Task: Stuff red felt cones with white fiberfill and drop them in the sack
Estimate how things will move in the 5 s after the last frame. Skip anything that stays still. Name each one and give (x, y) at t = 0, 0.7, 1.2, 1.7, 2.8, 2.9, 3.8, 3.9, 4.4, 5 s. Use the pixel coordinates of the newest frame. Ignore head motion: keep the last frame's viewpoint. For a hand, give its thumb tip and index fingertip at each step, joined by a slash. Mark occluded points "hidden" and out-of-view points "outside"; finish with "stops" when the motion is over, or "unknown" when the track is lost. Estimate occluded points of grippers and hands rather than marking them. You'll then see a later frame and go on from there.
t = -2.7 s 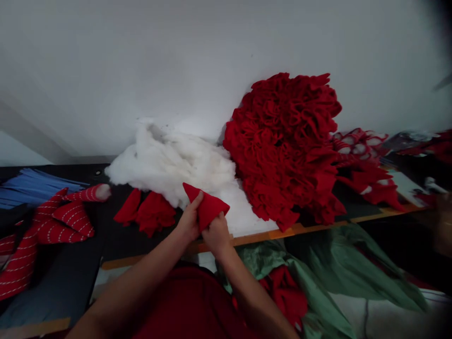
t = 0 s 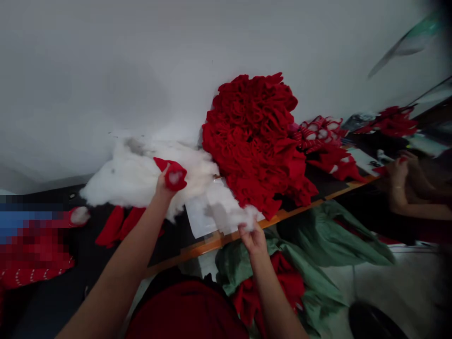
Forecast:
red felt cone: (173, 174) (194, 196) (202, 201) (201, 205) (202, 200) (202, 199) (205, 198) (206, 199) (205, 205) (203, 202)
white fiberfill tuft: hidden (200, 213) (201, 220) (200, 224) (201, 211) (201, 207) (201, 210) (203, 210) (202, 221) (202, 209)
left hand: (170, 168)/(176, 169) (189, 188)/(195, 191) (197, 196)/(201, 195) (196, 215)/(197, 207) (193, 209)/(193, 200) (197, 210)/(194, 197) (200, 216)/(200, 199) (200, 216)/(199, 200) (194, 217)/(196, 206) (188, 208)/(185, 198)

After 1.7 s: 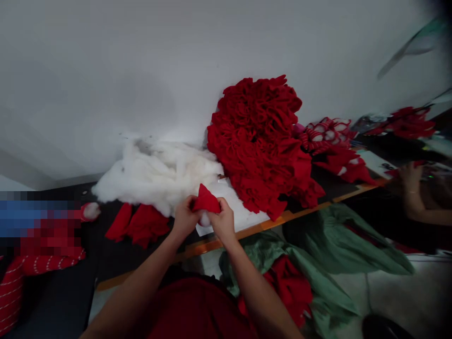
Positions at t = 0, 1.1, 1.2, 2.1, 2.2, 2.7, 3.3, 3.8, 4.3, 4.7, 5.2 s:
red felt cone: (206, 201) (207, 197) (207, 196) (210, 194) (211, 195) (210, 201) (208, 198) (191, 197) (191, 193) (188, 199) (189, 197)
white fiberfill tuft: (205, 218) (206, 207) (206, 203) (206, 206) (208, 205) (207, 216) (207, 204) (195, 203) stops
left hand: (201, 210)/(202, 202) (198, 205)/(198, 196) (202, 206)/(199, 193) (204, 211)/(205, 195) (205, 211)/(204, 196) (200, 212)/(201, 201) (193, 203)/(191, 193) (187, 188)/(194, 190) (188, 190)/(196, 190) (185, 190)/(191, 189) (185, 189)/(191, 188)
right hand: (210, 209)/(212, 205) (214, 203)/(216, 201) (212, 204)/(213, 200) (213, 202)/(216, 194) (215, 201)/(218, 195) (213, 209)/(215, 203) (216, 202)/(218, 199) (202, 212)/(201, 201) (200, 210)/(194, 197) (206, 203)/(208, 192) (203, 214)/(198, 206)

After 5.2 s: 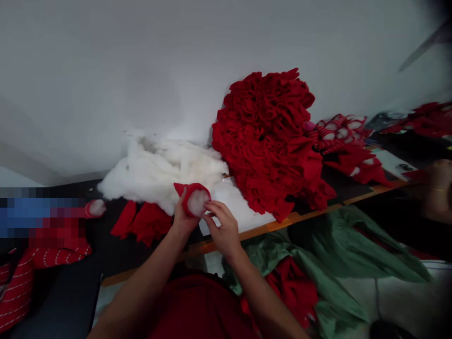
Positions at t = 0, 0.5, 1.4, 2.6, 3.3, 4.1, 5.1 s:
red felt cone: (193, 197) (198, 195) (206, 200) (198, 204) (196, 209) (191, 207) (160, 204)
left hand: (189, 189)/(195, 188) (201, 199)/(200, 192) (214, 208)/(212, 193) (195, 200)/(195, 190) (196, 204)/(197, 195) (190, 200)/(194, 200) (152, 198)/(160, 194)
right hand: (207, 215)/(202, 207) (212, 211)/(215, 197) unknown

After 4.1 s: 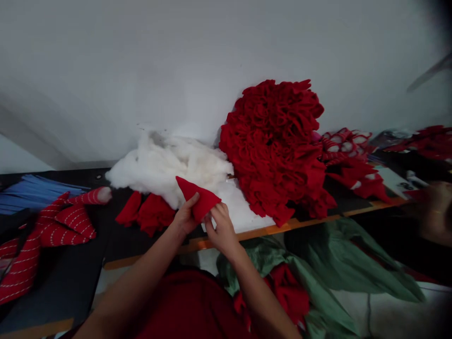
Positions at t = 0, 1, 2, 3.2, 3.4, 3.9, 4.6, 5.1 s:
red felt cone: (200, 199) (171, 193) (152, 186) (194, 165) (197, 167) (210, 172) (212, 179) (217, 183)
white fiberfill tuft: hidden hidden hidden (197, 171) (200, 178) (207, 184) (212, 187) (216, 186)
left hand: (199, 193)/(204, 193) (164, 187)/(172, 184) (145, 182)/(150, 177) (190, 159)/(194, 160) (197, 164)/(201, 162) (209, 183)/(204, 170) (213, 190)/(206, 181) (216, 194)/(207, 181)
right hand: (210, 219)/(201, 205) (191, 194)/(189, 184) (194, 177)/(197, 167) (206, 176)/(205, 168) (210, 176)/(211, 167) (219, 180)/(218, 175) (223, 186)/(220, 181) (226, 188)/(228, 184)

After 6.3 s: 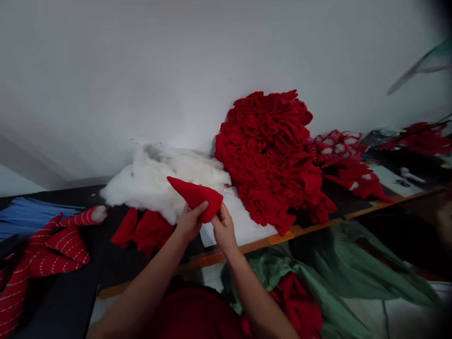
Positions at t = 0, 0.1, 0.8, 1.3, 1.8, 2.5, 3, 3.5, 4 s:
red felt cone: (201, 198) (201, 197) (199, 199) (208, 203) (242, 218) (271, 245) (276, 254) (281, 262) (281, 272)
left hand: (206, 201)/(202, 189) (209, 202)/(205, 192) (199, 197)/(201, 194) (212, 202)/(212, 201) (245, 220)/(243, 213) (278, 246)/(273, 237) (281, 242)/(275, 235) (293, 261)/(289, 260) (293, 269)/(290, 269)
right hand: (211, 209)/(212, 196) (212, 209)/(213, 197) (222, 208)/(226, 200) (215, 222)/(213, 213) (258, 233)/(263, 219) (283, 253)/(281, 239) (282, 256)/(278, 249) (292, 258)/(287, 261) (289, 264)/(284, 265)

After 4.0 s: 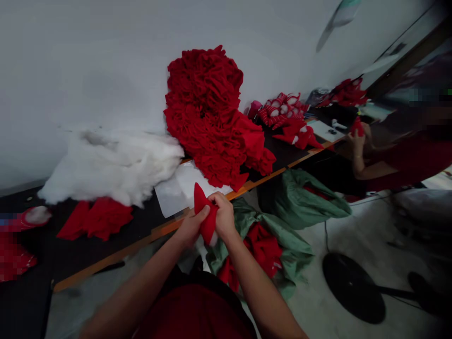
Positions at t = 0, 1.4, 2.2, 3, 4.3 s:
red felt cone: (205, 212) (197, 207) (197, 201) (196, 199) (202, 191)
white fiberfill tuft: hidden (207, 226) (206, 211) (209, 209) (208, 205)
left hand: (210, 205)/(214, 208) (194, 198)/(198, 196) (192, 190)/(199, 192) (196, 193)/(201, 192) (200, 203)/(194, 194)
right hand: (212, 204)/(209, 206) (211, 209)/(211, 201) (214, 213)/(212, 205) (217, 209)/(211, 200) (210, 207)/(214, 187)

